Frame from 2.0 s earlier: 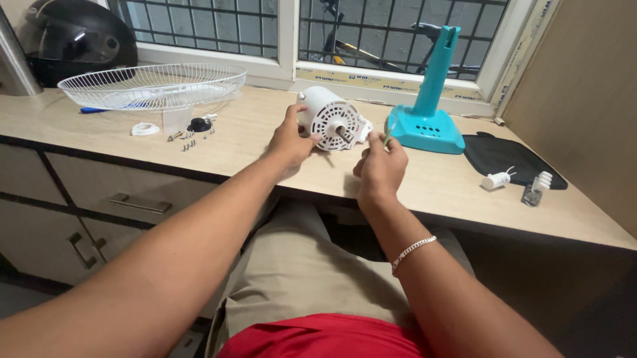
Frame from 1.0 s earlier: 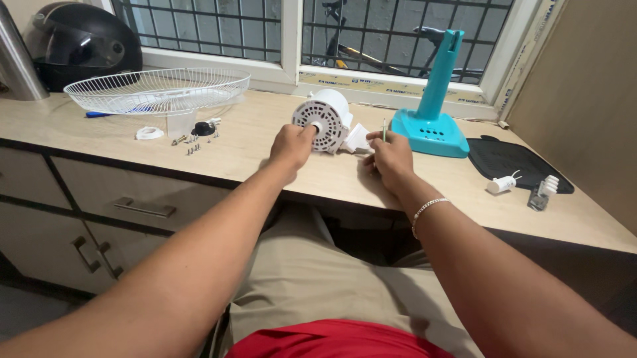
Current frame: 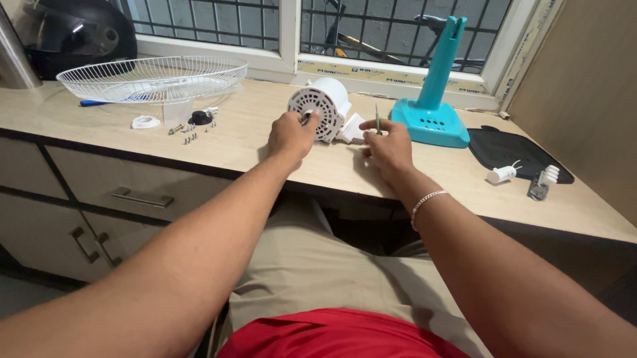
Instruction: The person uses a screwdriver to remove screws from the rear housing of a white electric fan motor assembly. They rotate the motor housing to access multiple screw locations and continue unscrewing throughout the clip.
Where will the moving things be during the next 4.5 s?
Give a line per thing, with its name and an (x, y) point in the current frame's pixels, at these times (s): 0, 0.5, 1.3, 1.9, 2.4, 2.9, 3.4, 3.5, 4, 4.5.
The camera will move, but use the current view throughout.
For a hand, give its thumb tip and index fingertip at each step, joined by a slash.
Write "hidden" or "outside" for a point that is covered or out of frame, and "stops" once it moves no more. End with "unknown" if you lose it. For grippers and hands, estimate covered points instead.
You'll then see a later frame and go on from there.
white fan motor housing: (320, 108) (330, 111) (346, 114) (346, 105) (349, 119) (353, 115) (340, 115) (341, 111) (350, 110) (355, 112)
small green screwdriver: (378, 122) (368, 129) (392, 117) (386, 110) (394, 79) (392, 84) (393, 78) (379, 96) (370, 117) (376, 110)
left hand: (319, 112)/(306, 131) (308, 103)/(307, 118) (321, 103)/(317, 116) (314, 97)/(318, 105) (354, 115)/(322, 84) (376, 138)/(333, 80) (367, 121)/(315, 78) (368, 122)/(317, 81) (365, 129)/(317, 82) (373, 135)/(322, 88)
right hand: (365, 133)/(359, 128) (351, 131)/(359, 132) (367, 116)/(374, 125) (369, 104)/(377, 115) (378, 78)/(382, 99) (374, 90)/(388, 114) (390, 76)/(385, 91) (377, 95)/(369, 98) (365, 125)/(372, 128) (371, 112)/(377, 121)

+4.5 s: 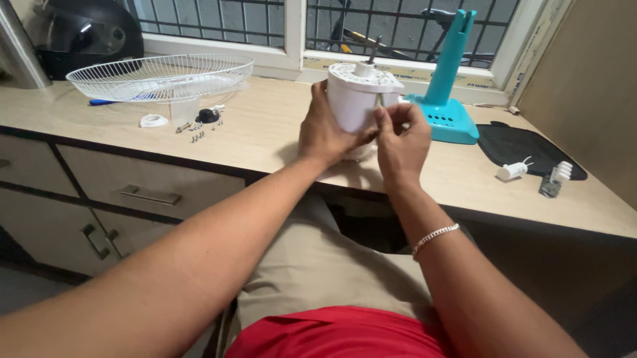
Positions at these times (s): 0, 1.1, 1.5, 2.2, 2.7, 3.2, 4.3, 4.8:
small green screwdriver: (381, 105) (379, 96) (380, 104) (389, 102) (391, 105) (394, 100) (406, 96) (398, 96)
right hand: (376, 108)/(382, 117) (374, 106)/(383, 111) (370, 114)/(378, 125) (382, 112)/(393, 119) (383, 114)/(389, 124) (388, 104)/(391, 119) (403, 99)/(415, 109) (395, 104)/(398, 107)

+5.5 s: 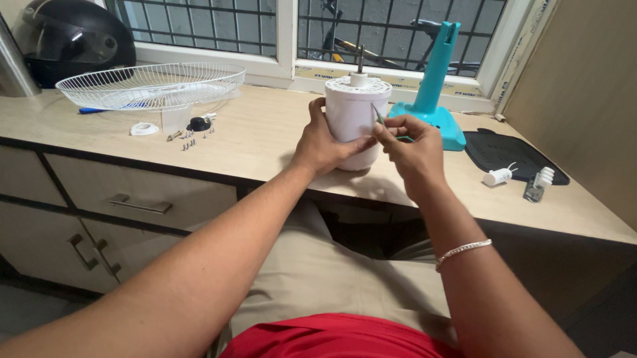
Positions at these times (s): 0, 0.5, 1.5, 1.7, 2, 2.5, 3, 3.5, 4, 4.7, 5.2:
small green screwdriver: (379, 117) (376, 110) (371, 106) (372, 105) (373, 104) (374, 104) (379, 103) (391, 99) (370, 120) (373, 114) (380, 116)
right hand: (378, 126)/(382, 124) (371, 116)/(380, 118) (370, 113)/(375, 116) (369, 111)/(373, 115) (371, 108)/(373, 110) (373, 110)/(378, 112) (384, 108)/(385, 106) (395, 102)/(404, 95) (377, 115)/(379, 131) (373, 118)/(385, 126) (373, 120)/(379, 132)

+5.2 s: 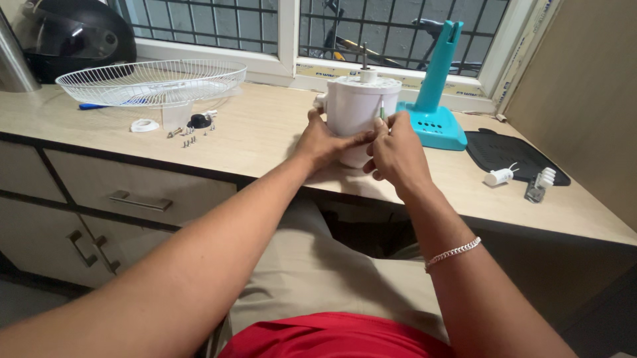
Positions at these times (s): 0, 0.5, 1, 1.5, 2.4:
small green screwdriver: (382, 113) (380, 111) (383, 110) (385, 109) (388, 99)
left hand: (369, 138)/(328, 108) (370, 145)/(357, 125) (373, 147)/(352, 121) (373, 148)/(348, 123) (374, 154)/(350, 124)
right hand: (375, 118)/(381, 130) (375, 121)/(386, 131) (379, 118)/(392, 126) (381, 114)/(394, 127) (398, 100)/(410, 102)

